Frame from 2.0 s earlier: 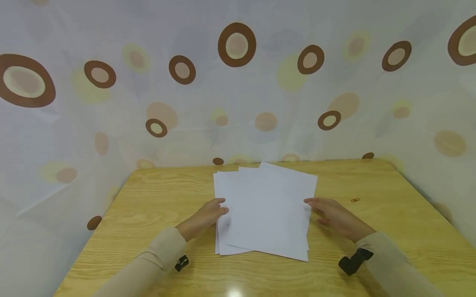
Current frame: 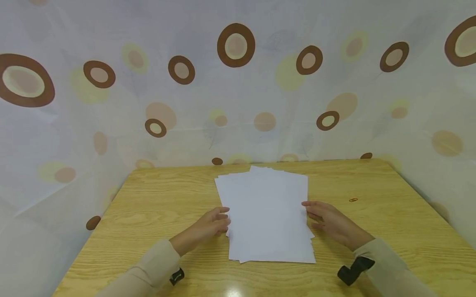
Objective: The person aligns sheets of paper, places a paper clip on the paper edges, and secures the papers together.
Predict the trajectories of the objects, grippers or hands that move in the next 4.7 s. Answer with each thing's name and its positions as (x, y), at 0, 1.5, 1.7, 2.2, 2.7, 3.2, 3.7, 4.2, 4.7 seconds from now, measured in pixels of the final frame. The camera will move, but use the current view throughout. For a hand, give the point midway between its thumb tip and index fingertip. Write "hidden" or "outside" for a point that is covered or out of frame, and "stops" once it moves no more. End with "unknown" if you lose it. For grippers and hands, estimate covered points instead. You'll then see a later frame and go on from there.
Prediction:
left hand: (235, 212) (238, 194) (238, 194) (241, 195) (240, 204) (241, 212) (246, 212) stops
right hand: (307, 205) (302, 196) (300, 196) (297, 195) (304, 199) stops

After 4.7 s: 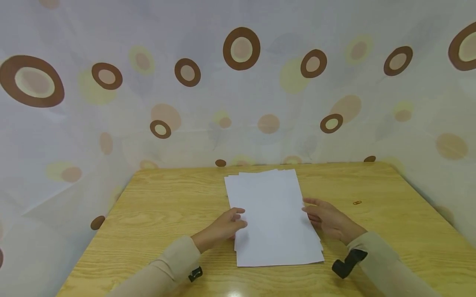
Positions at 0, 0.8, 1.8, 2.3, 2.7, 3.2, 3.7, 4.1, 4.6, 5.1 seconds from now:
stack of white paper sheets: (271, 215) (272, 214) (273, 213) (273, 212) (272, 212) (272, 214) (274, 216) (276, 214) (276, 205) (274, 193)
left hand: (251, 214) (251, 214) (247, 210) (240, 207) (247, 211) (245, 211) (245, 213) (250, 212) (248, 198) (245, 190)
right hand: (306, 202) (306, 207) (304, 211) (303, 213) (302, 214) (301, 215) (306, 209) (309, 205) (310, 196) (309, 187)

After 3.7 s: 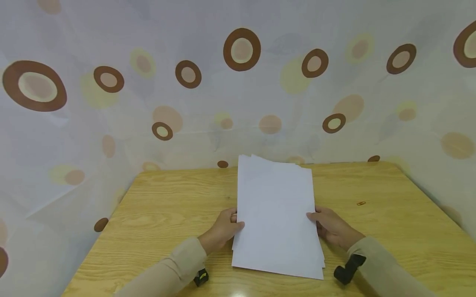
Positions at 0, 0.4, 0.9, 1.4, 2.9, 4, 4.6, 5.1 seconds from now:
stack of white paper sheets: (277, 217) (279, 215) (278, 207) (276, 194) (267, 167) (267, 167) (267, 175) (266, 172)
left hand: (248, 214) (252, 213) (251, 199) (247, 192) (240, 181) (237, 180) (241, 186) (240, 185)
right hand: (309, 210) (312, 206) (313, 197) (312, 188) (301, 176) (300, 180) stops

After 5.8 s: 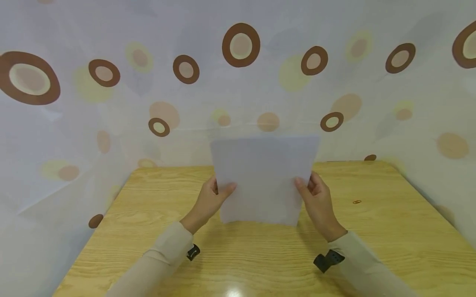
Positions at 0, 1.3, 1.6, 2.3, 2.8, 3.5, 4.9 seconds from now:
left hand: (241, 177) (245, 172) (246, 165) (249, 162) (251, 175) (248, 175) (234, 147)
right hand: (300, 173) (296, 170) (297, 167) (293, 169) (288, 183) (286, 178) (293, 175)

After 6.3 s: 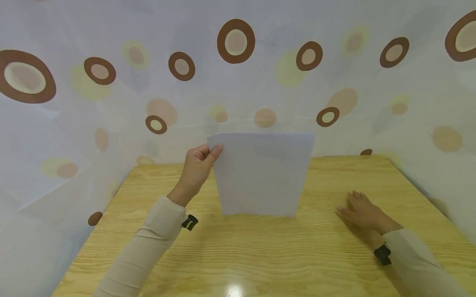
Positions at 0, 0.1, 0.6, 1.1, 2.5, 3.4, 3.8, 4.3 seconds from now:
right hand: (344, 198) (345, 198) (346, 199) (344, 203) (319, 235) (319, 217) (319, 223) (321, 224)

